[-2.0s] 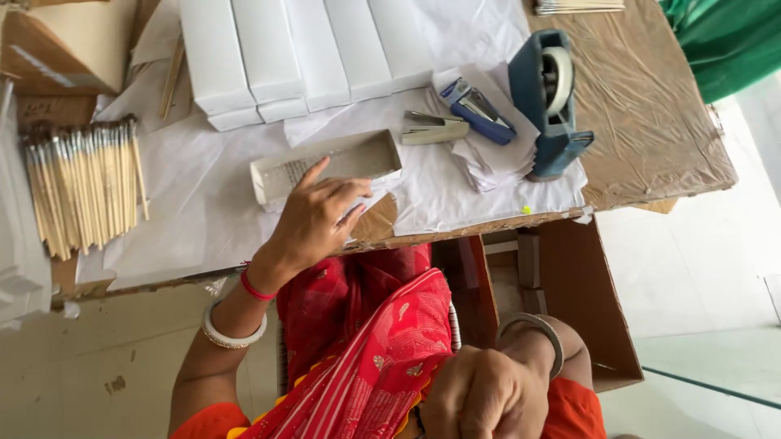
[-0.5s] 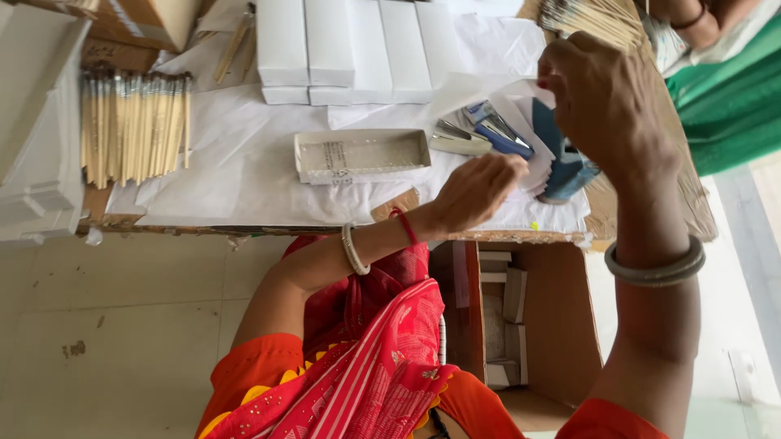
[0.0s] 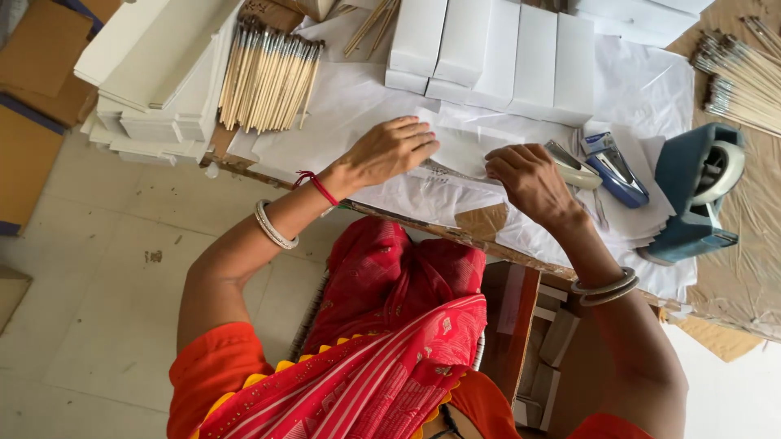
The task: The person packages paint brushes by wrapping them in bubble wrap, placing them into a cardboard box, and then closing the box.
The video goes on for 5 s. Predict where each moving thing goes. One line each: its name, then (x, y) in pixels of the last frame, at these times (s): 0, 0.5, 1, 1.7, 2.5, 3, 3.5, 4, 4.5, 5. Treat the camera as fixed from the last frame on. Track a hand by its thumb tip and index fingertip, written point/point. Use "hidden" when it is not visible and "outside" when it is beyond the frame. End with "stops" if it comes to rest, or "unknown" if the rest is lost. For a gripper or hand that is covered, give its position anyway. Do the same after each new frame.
translucent bubble wrap sheet: (458, 149) (463, 171) (475, 170) (462, 155) stops
small blue staple box: (598, 143) (598, 143) (584, 141) (459, 167) stops
bundle of wooden paint brushes: (254, 79) (254, 79) (254, 79) (254, 79) (203, 81) (374, 230) (431, 325) (415, 326) (415, 319) (420, 323)
left hand: (424, 143)/(432, 138) (427, 165)/(450, 167) (428, 164)/(454, 161) (412, 122)/(406, 112) (248, 70)/(233, 46) (383, 280)/(385, 272) (412, 292)/(431, 258) (391, 288)/(409, 290) (407, 294)/(418, 278) (417, 306)/(420, 299)
right hand: (493, 167)/(491, 166) (476, 183)/(476, 177) (571, 149)/(590, 130) (495, 173)/(515, 163) (527, 226)/(528, 228) (449, 300)/(451, 267) (406, 336)/(410, 320) (391, 343)/(390, 330) stops

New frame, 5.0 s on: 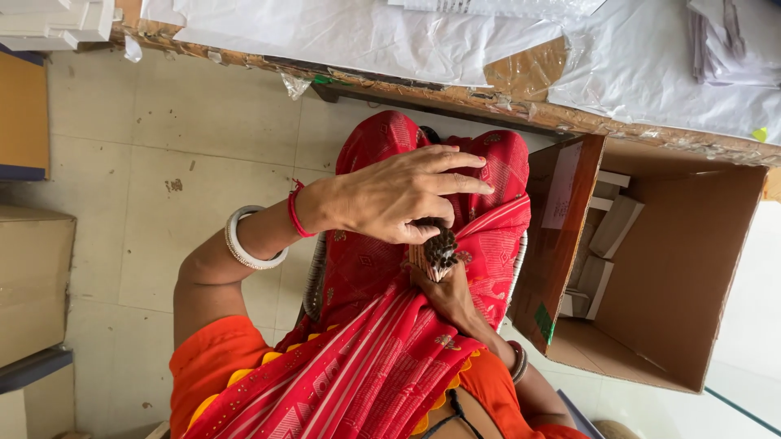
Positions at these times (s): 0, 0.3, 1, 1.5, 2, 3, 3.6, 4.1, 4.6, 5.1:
bundle of wooden paint brushes: (436, 254) (436, 254) (432, 250) (434, 255) (430, 256) (436, 248) (450, 238) (459, 231) (472, 231) (476, 235)
left hand: (433, 234)/(437, 226) (440, 230)/(436, 224) (446, 204)/(444, 201) (439, 235)/(444, 227) (451, 229)/(441, 222) (460, 218)/(464, 212) (402, 180)/(460, 142) (432, 221)/(439, 214) (424, 188)/(431, 201) (437, 186)/(442, 206)
right hand: (412, 269)/(409, 257) (409, 267)/(409, 255) (409, 270)/(411, 257) (412, 269)/(410, 263) (409, 269)/(407, 262) (417, 265)/(412, 259) (422, 261)/(420, 247) (430, 251)/(440, 231) (443, 249)/(442, 242) (451, 250)/(447, 245)

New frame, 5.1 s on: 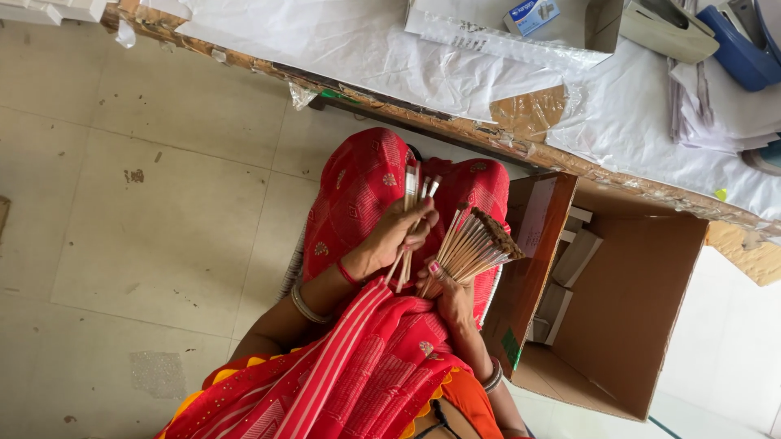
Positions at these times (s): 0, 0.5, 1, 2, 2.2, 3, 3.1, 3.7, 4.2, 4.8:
bundle of wooden paint brushes: (464, 250) (458, 249) (456, 246) (464, 254) (453, 248) (452, 250) stops
left hand: (427, 202)/(431, 221) (444, 218)/(441, 226) (449, 226)/(443, 235) (431, 212)/(433, 225) (448, 231)/(443, 228) (440, 218)/(432, 211) (446, 229)/(443, 216) (441, 228)/(435, 225) (444, 235)/(436, 229) (444, 226)/(433, 222)

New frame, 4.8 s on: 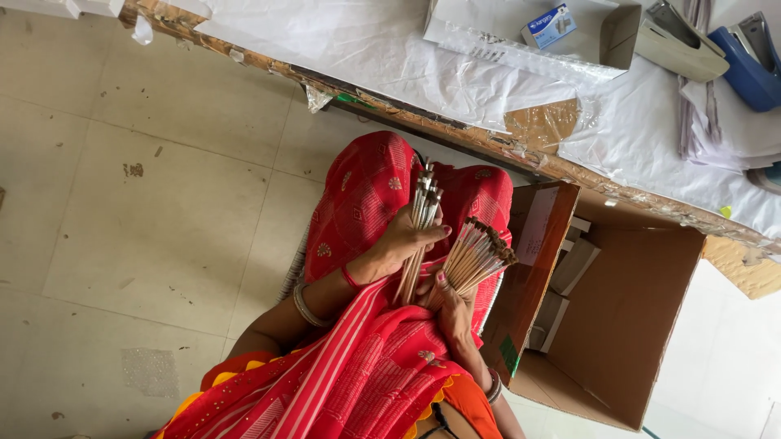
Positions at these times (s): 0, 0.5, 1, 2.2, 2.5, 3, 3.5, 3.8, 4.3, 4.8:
bundle of wooden paint brushes: (451, 251) (453, 253) (450, 252) (447, 252) (436, 253) (409, 244) (440, 246) (426, 244) (435, 244) (443, 251)
left hand: (451, 230)/(440, 226) (459, 238)/(453, 230) (458, 243)/(455, 236) (460, 245)/(456, 235) (455, 236)/(453, 217) (433, 229)/(427, 216) (456, 250)/(454, 237) (448, 238)/(442, 228) (453, 240)/(452, 210) (462, 253)/(460, 237)
right hand: (442, 274)/(434, 271) (441, 272)/(433, 273) (438, 273)/(433, 265) (445, 281)/(439, 289) (444, 281)/(440, 288) (441, 279)/(440, 271) (443, 283)/(431, 278) (446, 279)/(438, 278) (446, 277)/(442, 273) (445, 280)/(439, 278)

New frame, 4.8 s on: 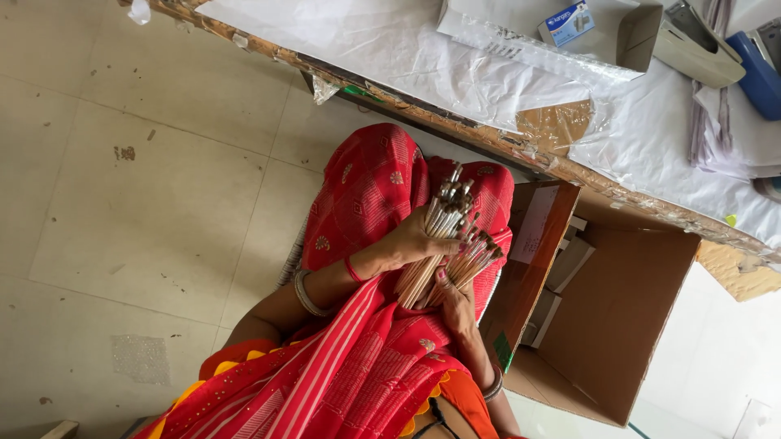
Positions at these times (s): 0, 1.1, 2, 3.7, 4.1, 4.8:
small blue staple box: (567, 24) (567, 24) outside (716, 62) stops
bundle of wooden paint brushes: (441, 244) outside outside outside stops
bundle of wooden paint brushes: hidden outside outside hidden outside (468, 203)
left hand: (460, 246)/(459, 230) outside outside unknown
right hand: (442, 273)/(435, 271) outside outside (599, 203)/(612, 188) (623, 232)/(633, 224) (438, 222)/(443, 209)

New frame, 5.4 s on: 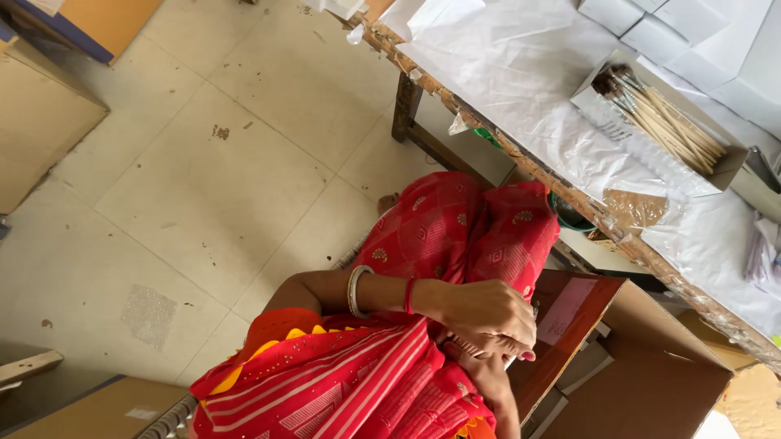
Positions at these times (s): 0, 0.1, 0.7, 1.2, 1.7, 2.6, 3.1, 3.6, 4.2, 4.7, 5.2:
bundle of wooden paint brushes: (494, 341) (485, 338) (491, 296) (490, 296) (488, 307) (487, 302) (481, 307) (476, 302) (492, 303) stops
left hand: (525, 358)/(520, 351) (530, 335)/(541, 333) (471, 277)/(472, 275) (497, 274)/(499, 269) (497, 290)/(504, 286) (499, 283)/(504, 274) (491, 299)/(501, 292) (489, 221)/(480, 219) (462, 247)/(460, 260) (471, 251)/(465, 267) (477, 258)/(482, 266)
right hand: (455, 351)/(454, 333) (456, 342)/(460, 325) (455, 307)/(459, 296) (448, 305)/(451, 296) (443, 308)/(455, 294) (441, 310)/(445, 301) (438, 310)/(444, 300) (442, 309)/(445, 300) (453, 308)/(452, 299) stops

